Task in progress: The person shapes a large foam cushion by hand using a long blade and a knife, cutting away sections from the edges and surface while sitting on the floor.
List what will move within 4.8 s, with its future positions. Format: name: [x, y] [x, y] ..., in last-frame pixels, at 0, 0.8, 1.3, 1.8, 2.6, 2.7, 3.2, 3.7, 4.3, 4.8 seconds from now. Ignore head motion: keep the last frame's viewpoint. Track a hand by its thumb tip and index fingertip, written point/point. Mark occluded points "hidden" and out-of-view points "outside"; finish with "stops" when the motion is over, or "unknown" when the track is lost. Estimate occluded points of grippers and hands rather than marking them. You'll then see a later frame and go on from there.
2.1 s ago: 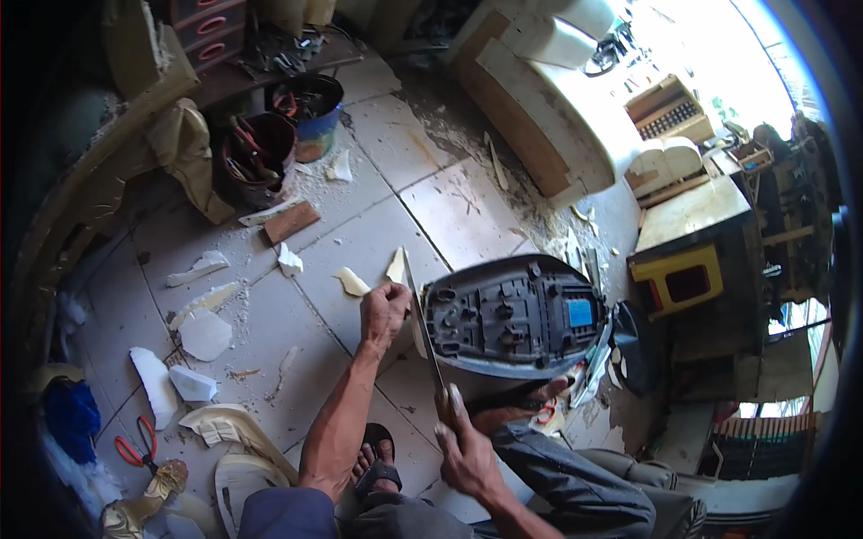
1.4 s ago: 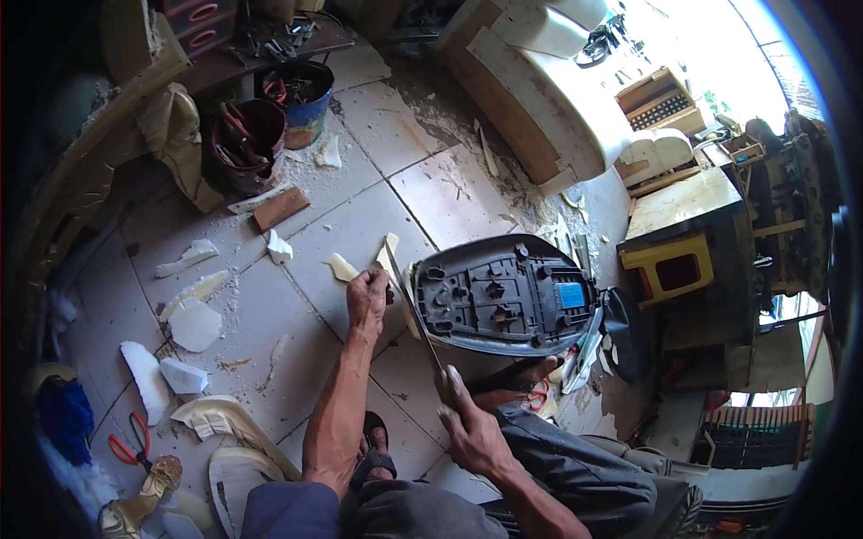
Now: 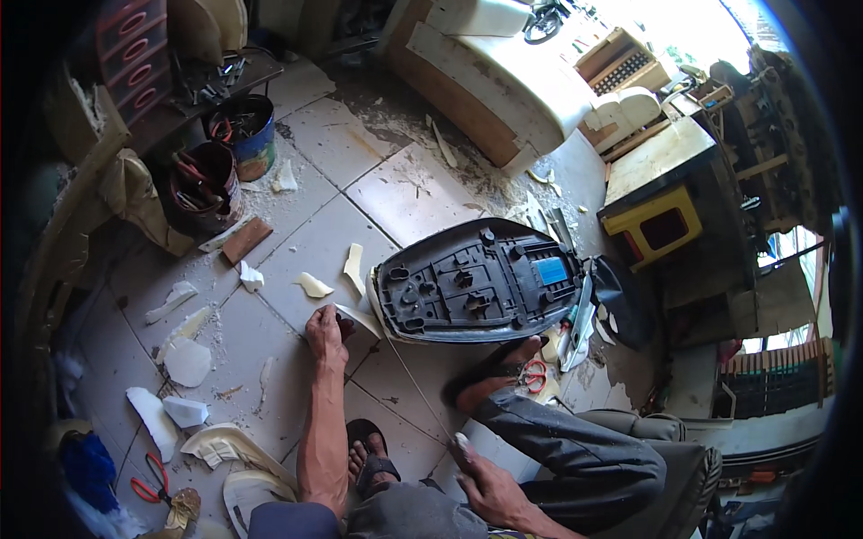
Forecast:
foam motorcycle seat with black plastic base: [476, 282] [485, 280] [488, 281] [486, 282] [561, 306] [585, 349] [455, 280] [504, 202] [504, 202] [514, 215]
long knife with wooden handle: [417, 387] [666, 330] [735, 345] [655, 334] [608, 347] [602, 349] [574, 356] stops
white foam sliver: [360, 319] [292, 265] stops
left hand: [329, 304]/[335, 310] [379, 281]/[354, 262] [388, 290]/[373, 265] [387, 293]/[376, 269] [459, 315]/[508, 268] [459, 364]/[541, 391] [490, 481]/[533, 471] [392, 298]/[396, 261] [447, 310]/[454, 277] [525, 256]/[525, 240]
right hand: [461, 483]/[465, 442] [621, 450]/[631, 426] [698, 436]/[713, 421] [652, 400]/[663, 383] [564, 311]/[532, 320] [583, 306]/[548, 296] [525, 241]/[496, 235] [489, 339]/[486, 331] [504, 363]/[526, 347] [542, 375]/[556, 370]

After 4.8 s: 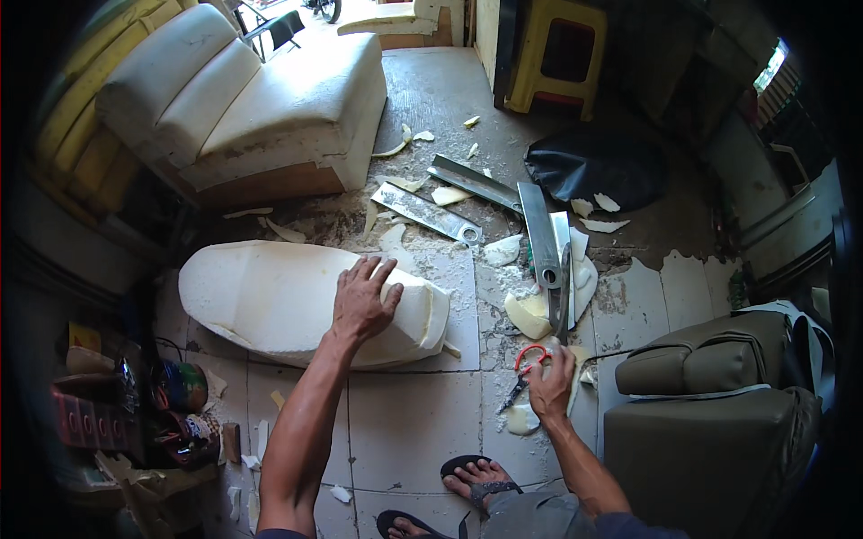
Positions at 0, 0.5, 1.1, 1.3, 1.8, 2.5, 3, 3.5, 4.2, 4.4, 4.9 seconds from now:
foam motorcycle seat with black plastic base: [313, 303] [328, 274] [323, 297] [334, 299] [334, 296] [329, 309] stops
long knife with wooden handle: [564, 317] [564, 317] [564, 317] [563, 326] [519, 324] [467, 391] [479, 390] [467, 399] [473, 359] [470, 367] [464, 370]
left hand: [399, 287]/[392, 266] [410, 315]/[405, 294] [399, 309]/[393, 290] [406, 316]/[402, 296] [407, 318]/[404, 299] [415, 347]/[391, 312] [400, 353]/[382, 318] [403, 354]/[385, 318] [418, 303]/[389, 282] unknown
right hand: [539, 364]/[555, 343] [434, 267]/[424, 260] [523, 336]/[544, 313] [552, 383]/[572, 364] [514, 405]/[531, 380] [513, 450]/[513, 426] [519, 452]/[521, 431] [513, 459]/[515, 439] [494, 433]/[502, 408] [490, 438]/[498, 412] [480, 448]/[488, 421]

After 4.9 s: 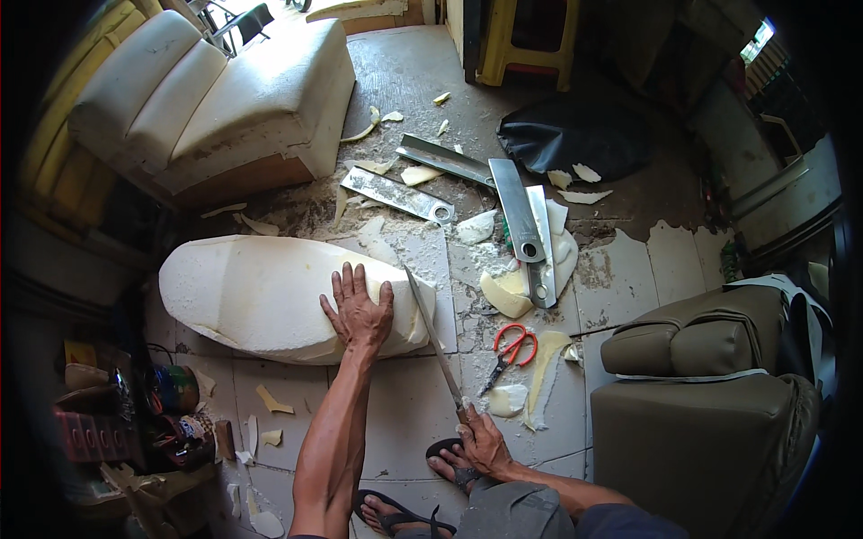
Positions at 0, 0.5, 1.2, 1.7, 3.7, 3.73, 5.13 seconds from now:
foam motorcycle seat with black plastic base: [297, 299] [298, 298] [295, 299] [300, 300] [277, 303] stops
long knife with wooden handle: [440, 353] [437, 346] [434, 322] [435, 275] [406, 383] [403, 381] [398, 365]
right hand: [463, 431]/[470, 404] [457, 422]/[465, 392] [446, 390]/[455, 365] [443, 342]/[454, 319] [458, 448]/[456, 422] [458, 447]/[456, 422] [451, 432]/[449, 406]

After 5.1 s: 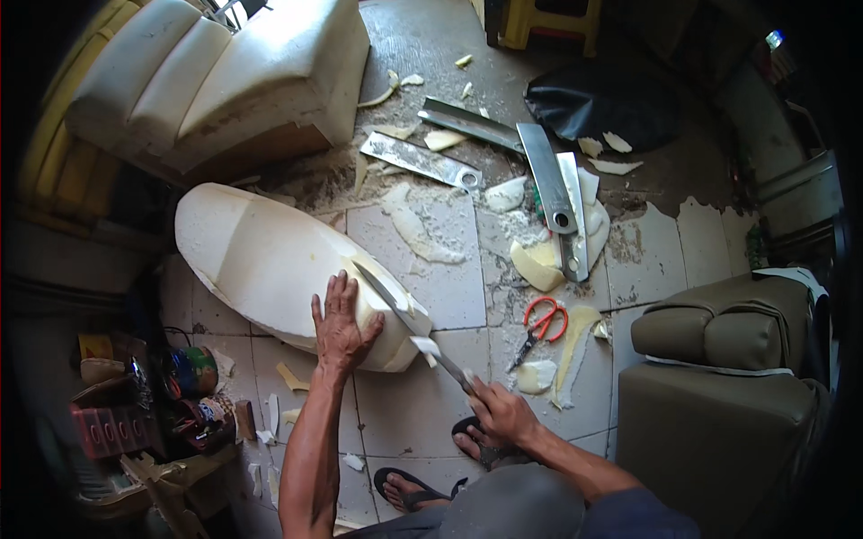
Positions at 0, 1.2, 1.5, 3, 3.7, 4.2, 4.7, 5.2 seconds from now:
long knife with wooden handle: [425, 340] [422, 316] [412, 305] [421, 323] [431, 335] [439, 344] [449, 354] [440, 332]
right hand: [477, 409]/[477, 383] [472, 386]/[470, 358] [462, 362]/[461, 338] [469, 378]/[465, 358] [484, 401]/[480, 376] [486, 401]/[484, 377] [488, 406]/[485, 384] [477, 384]/[477, 362]

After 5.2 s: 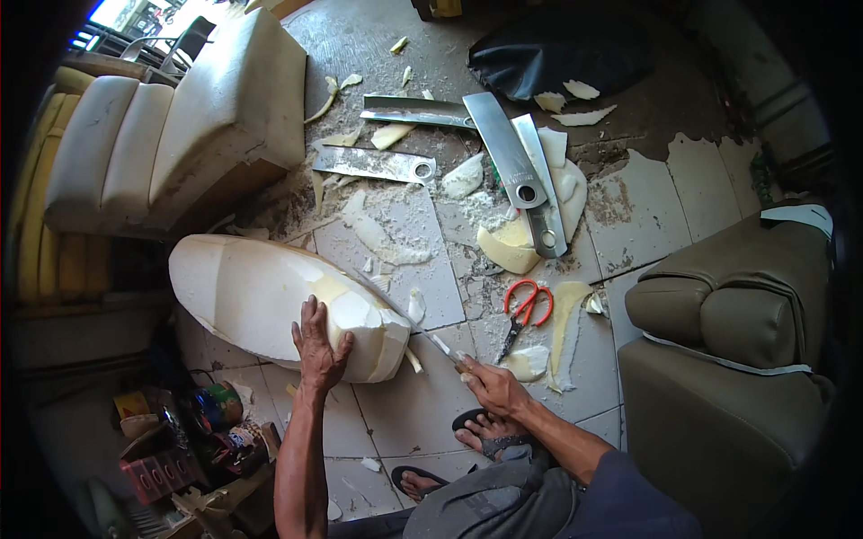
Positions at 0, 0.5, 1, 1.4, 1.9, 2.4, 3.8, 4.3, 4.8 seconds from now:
foam motorcycle seat with black plastic base: [285, 305] [287, 305] [291, 301] [291, 301] [291, 301] [290, 296] hidden [297, 281] [297, 285]
long knife with wooden handle: [425, 331] [498, 269] [521, 319] [399, 298] [346, 353] [364, 367] [423, 361] [428, 358] [406, 361]
long thin foam strip: [413, 361] [406, 365] [400, 368] [515, 418] stops
right hand: [469, 379]/[468, 355] [520, 363]/[537, 331] [529, 356]/[536, 326] [485, 366]/[480, 333] [443, 396]/[418, 367] [422, 385]/[396, 367] [477, 384]/[450, 368] [483, 384]/[456, 368] [457, 381]/[428, 363]

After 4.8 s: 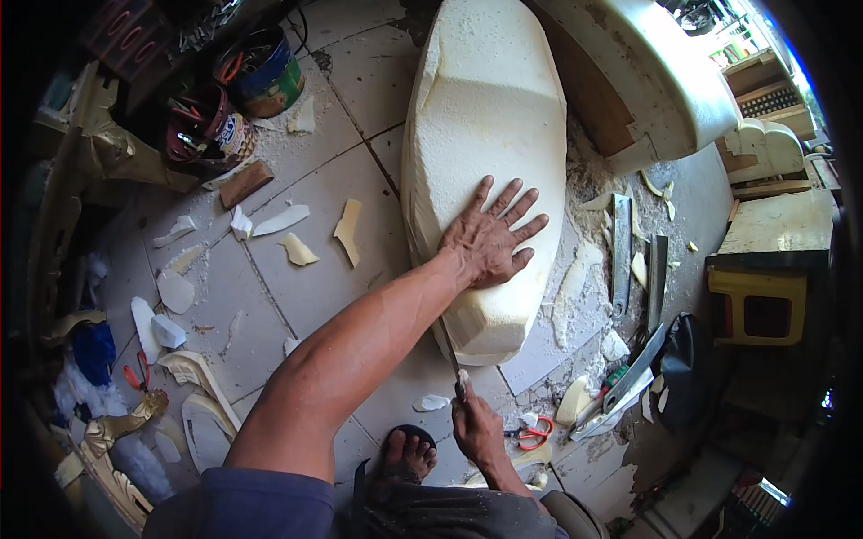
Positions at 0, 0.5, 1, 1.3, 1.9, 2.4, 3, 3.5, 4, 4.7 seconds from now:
foam motorcycle seat with black plastic base: [484, 179] [484, 182] [488, 182] [485, 183] [501, 200] [501, 200] [501, 200] [501, 200] [501, 200] [469, 204]
long knife with wooden handle: [449, 348] [452, 367] [456, 373] [450, 376] [563, 418] [623, 417] stops
long metal rasp with a hole: [634, 369] [634, 369] [634, 369] [634, 369] [634, 369] [634, 369] [634, 369] [634, 369] [641, 354] [566, 386]
bent yellow foam scrap: [348, 232] [348, 232] [348, 232] [348, 232] [348, 232] [348, 232] [348, 232] [437, 380] [512, 403] [512, 403]
left hand: [529, 251]/[543, 215] [532, 254]/[546, 219] [533, 253]/[547, 218] [530, 251]/[545, 214] [479, 185]/[485, 170] [403, 326]/[413, 300] [402, 432]/[429, 429] [410, 365]/[427, 334] [457, 330]/[502, 275] [378, 159]/[358, 169]
right hand: [454, 409]/[465, 379] [461, 431]/[471, 402] [458, 431]/[467, 404] [451, 418]/[458, 391] [500, 468]/[527, 462] [442, 420]/[441, 400] [460, 411]/[474, 393] [544, 404]/[569, 393] [603, 352]/[633, 363] [514, 420]/[536, 409]

